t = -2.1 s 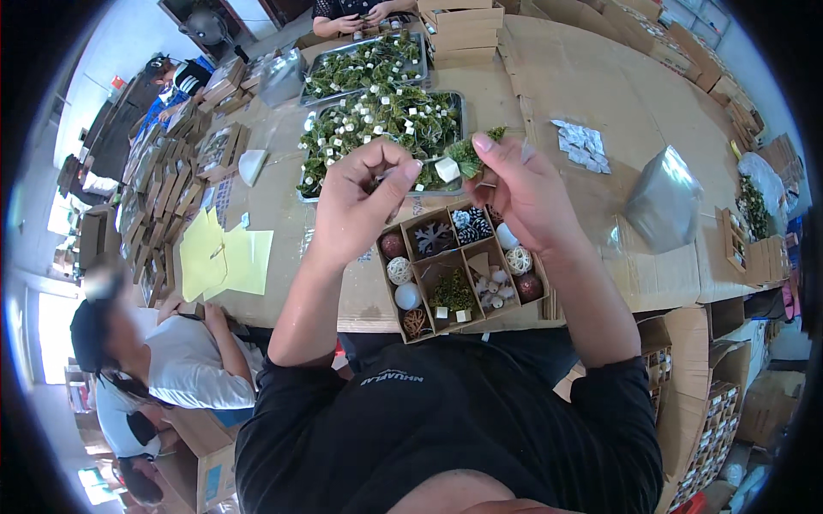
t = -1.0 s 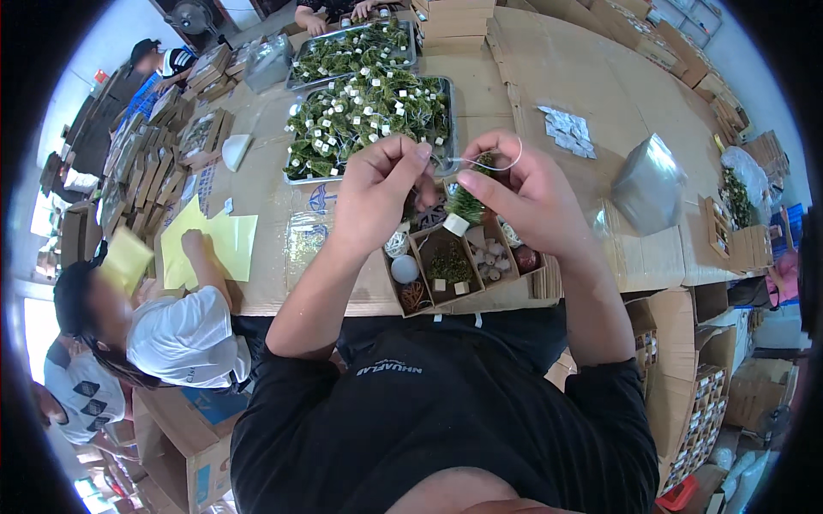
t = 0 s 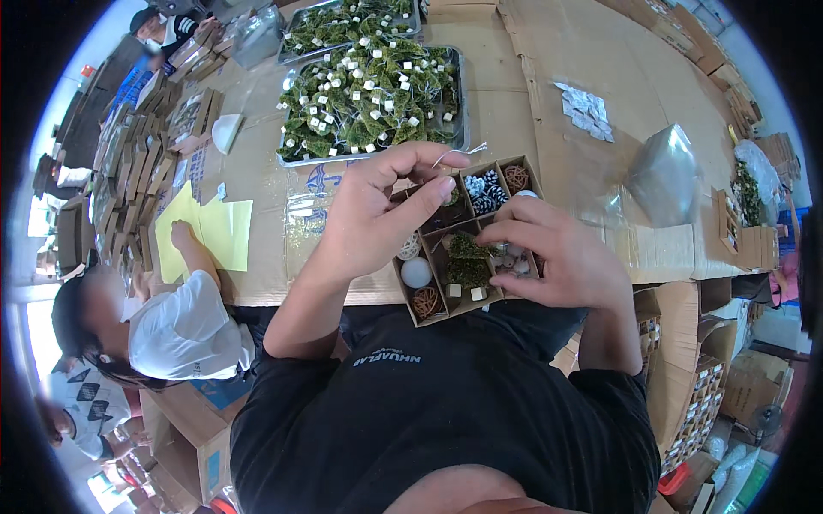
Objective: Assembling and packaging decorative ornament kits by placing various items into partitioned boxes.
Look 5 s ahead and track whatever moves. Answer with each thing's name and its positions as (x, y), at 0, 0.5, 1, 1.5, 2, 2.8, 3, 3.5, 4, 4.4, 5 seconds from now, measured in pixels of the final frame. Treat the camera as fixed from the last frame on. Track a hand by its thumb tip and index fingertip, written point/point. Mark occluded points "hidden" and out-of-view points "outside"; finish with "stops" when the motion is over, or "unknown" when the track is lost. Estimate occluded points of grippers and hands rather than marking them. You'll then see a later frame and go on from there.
pair of mini green trees: (446, 198) (465, 221) (455, 206) (481, 228) (439, 196) (465, 236) (470, 245) (469, 253) (468, 261) (463, 255) (457, 259)
left hand: (446, 186)/(460, 162) (487, 199)/(492, 185) (488, 202)/(482, 190) (508, 240)/(502, 204) (474, 200)/(467, 173) (448, 313)/(501, 251) (442, 334)/(493, 265) (446, 325)/(490, 258) (443, 331)/(485, 263) (429, 322)/(476, 260) (344, 277)/(315, 218)
right hand: (501, 269)/(497, 239) (505, 195)/(508, 186) (501, 173)/(495, 150) (521, 147)/(506, 144) (495, 236)/(502, 203) (478, 277)/(466, 306) (476, 291)/(462, 317) (485, 299)/(473, 319) (595, 240)/(580, 227) (582, 153)/(580, 154) (559, 111)/(570, 110)

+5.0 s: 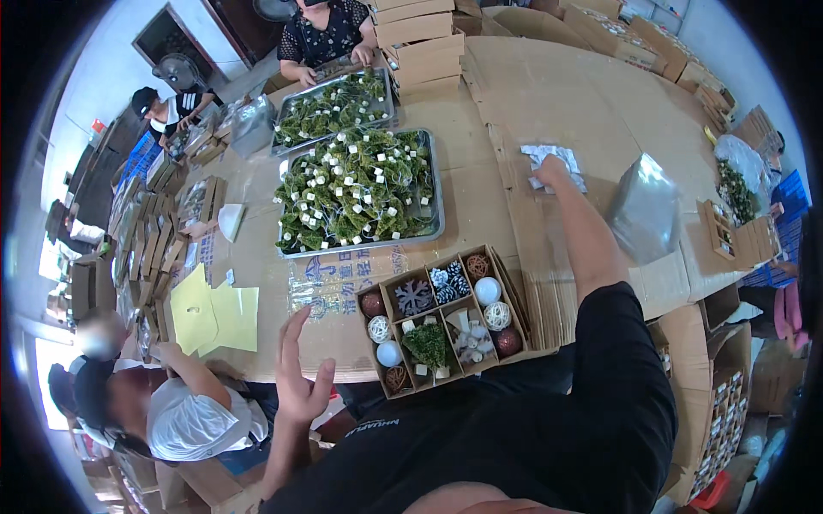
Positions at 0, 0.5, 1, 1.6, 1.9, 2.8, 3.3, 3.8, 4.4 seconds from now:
partitioned cardboard ornament box: (441, 321) (441, 321) (441, 321) (441, 321) (441, 321) (441, 321) (438, 326) (421, 331) (243, 289)
pair of mini green trees: (426, 342) (426, 342) (430, 345) (442, 353) (443, 354) (430, 342) (430, 342) (430, 342) hidden
small white desiccant packet: hidden (520, 189) (452, 339) hidden hidden (456, 338) (456, 338) (456, 338) hidden
clear plastic cover sheet: hidden hidden hidden (559, 253) (570, 242) (444, 309) (436, 327) (419, 333) (242, 287)
left hand: (335, 362)/(307, 314) (408, 386)/(411, 355) (434, 378)/(439, 346) (436, 383)/(443, 350) (446, 386)/(459, 345) (381, 325)/(342, 280) (373, 338)/(362, 323) (346, 326)/(361, 309) (238, 308)/(248, 303)
right hand: (535, 173)/(546, 169) (526, 194)/(528, 200) (453, 356)/(465, 355) (474, 365)/(472, 354) (575, 275)/(577, 268) (513, 243)/(504, 240) (501, 292)/(505, 274) (502, 284)/(485, 274) (492, 328)/(493, 313)

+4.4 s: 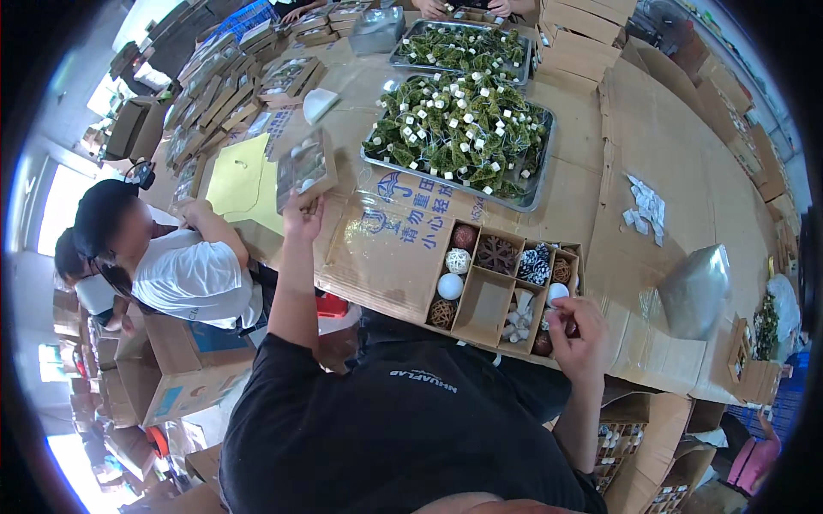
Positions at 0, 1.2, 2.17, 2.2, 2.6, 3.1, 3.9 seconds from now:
partitioned cardboard ornament box: (502, 290) (527, 297) stops
left hand: (292, 187)/(303, 187) (471, 258)/(463, 252) (467, 116)/(469, 120) (458, 111)/(463, 115) (424, 138)/(425, 142) (360, 320)/(356, 317) (299, 314)/(287, 304)
right hand: (551, 318)/(560, 305) (580, 309)/(585, 304) (638, 329)/(632, 325) (641, 326)/(634, 322) (641, 244)/(633, 242) (526, 158)/(532, 152) (564, 79)/(563, 85)

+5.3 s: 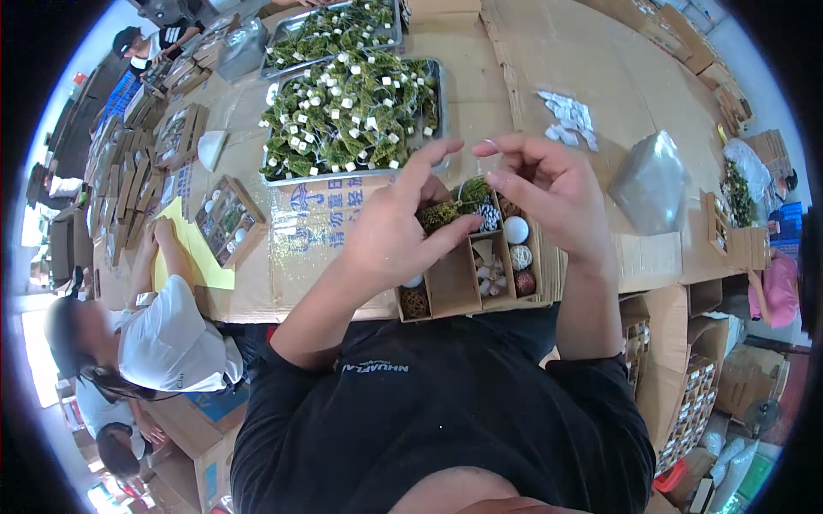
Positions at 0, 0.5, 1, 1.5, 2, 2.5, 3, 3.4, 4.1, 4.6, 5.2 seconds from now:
pair of mini green trees: (453, 206) (454, 226) (441, 227) (412, 208) (479, 243) (463, 260) (450, 275) stops
left hand: (471, 220)/(446, 138) (464, 246)/(469, 159) (470, 244)/(473, 221) (444, 207)/(448, 179) (483, 267)/(470, 187) (456, 324)/(464, 285) (404, 185)/(397, 175) (385, 122)/(379, 126) (476, 177)/(475, 176) (382, 128)/(360, 117) (376, 131)/(366, 127)
right hand: (495, 174)/(484, 151) (486, 213)/(484, 199) (492, 200)/(490, 195) (448, 268)/(448, 248) (495, 214)/(491, 211) (449, 259)/(449, 253) (566, 229)/(563, 226) (597, 231)/(594, 229) (479, 198)/(479, 178) (529, 200)/(515, 215) (560, 213)/(526, 207)

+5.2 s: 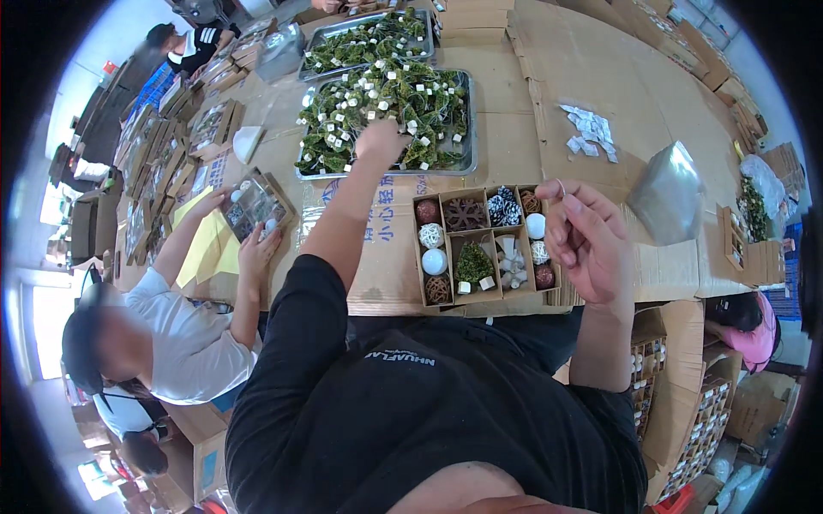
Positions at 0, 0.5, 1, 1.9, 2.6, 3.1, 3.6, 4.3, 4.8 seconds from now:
mini green tree: hidden hidden (537, 219) hidden (476, 190) (480, 215) (480, 241) (479, 268) (476, 264)
mini green tree: hidden hidden hidden (339, 95) (466, 198) (464, 210) hidden hidden hidden
left hand: (406, 136)/(398, 132) (394, 69)/(401, 75) (383, 120)/(384, 124) (362, 43)/(369, 49) (481, 165)/(477, 127) (495, 230)/(494, 208) (484, 230)/(495, 190) (449, 311)/(495, 259) (452, 317)/(485, 264)
right hand: (574, 197)/(544, 193) (581, 200)/(555, 188) (577, 195)/(554, 176) (597, 191)/(572, 172) (488, 154)/(491, 154) (497, 210)/(497, 200) (491, 236)/(498, 226) (480, 282)/(462, 301) (540, 247)/(523, 255)

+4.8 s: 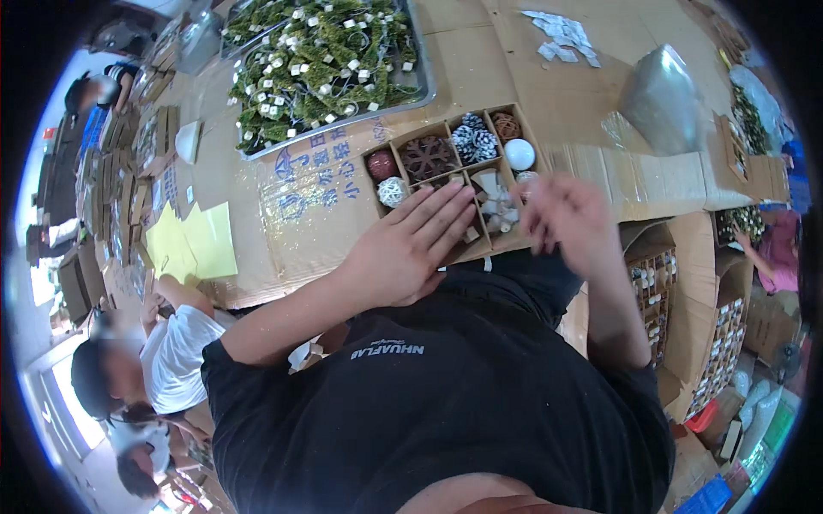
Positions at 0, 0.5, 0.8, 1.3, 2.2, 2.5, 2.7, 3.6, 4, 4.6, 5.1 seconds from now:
small white desiccant packet: hidden hidden (557, 56) (555, 74) (475, 184) hidden hidden hidden hidden hidden hidden
left hand: (443, 272)/(471, 207) (344, 266)/(320, 230) (346, 260)/(334, 231) (388, 247)/(389, 216) (468, 253)/(472, 210) (466, 257)/(477, 221) (462, 262)/(471, 223) (399, 230)/(403, 210) (386, 226)/(389, 208) (381, 226)/(386, 210) (360, 218)/(369, 203)
right hand: (535, 180)/(515, 190) (548, 60)/(566, 55) (560, 50)/(569, 51) (576, 83)/(575, 93) (484, 203)/(485, 190) (657, 85)/(666, 84) (672, 104)/(677, 110) (671, 107)/(667, 116) (666, 102)/(668, 115) (665, 100)/(663, 106) (676, 109)/(675, 109)

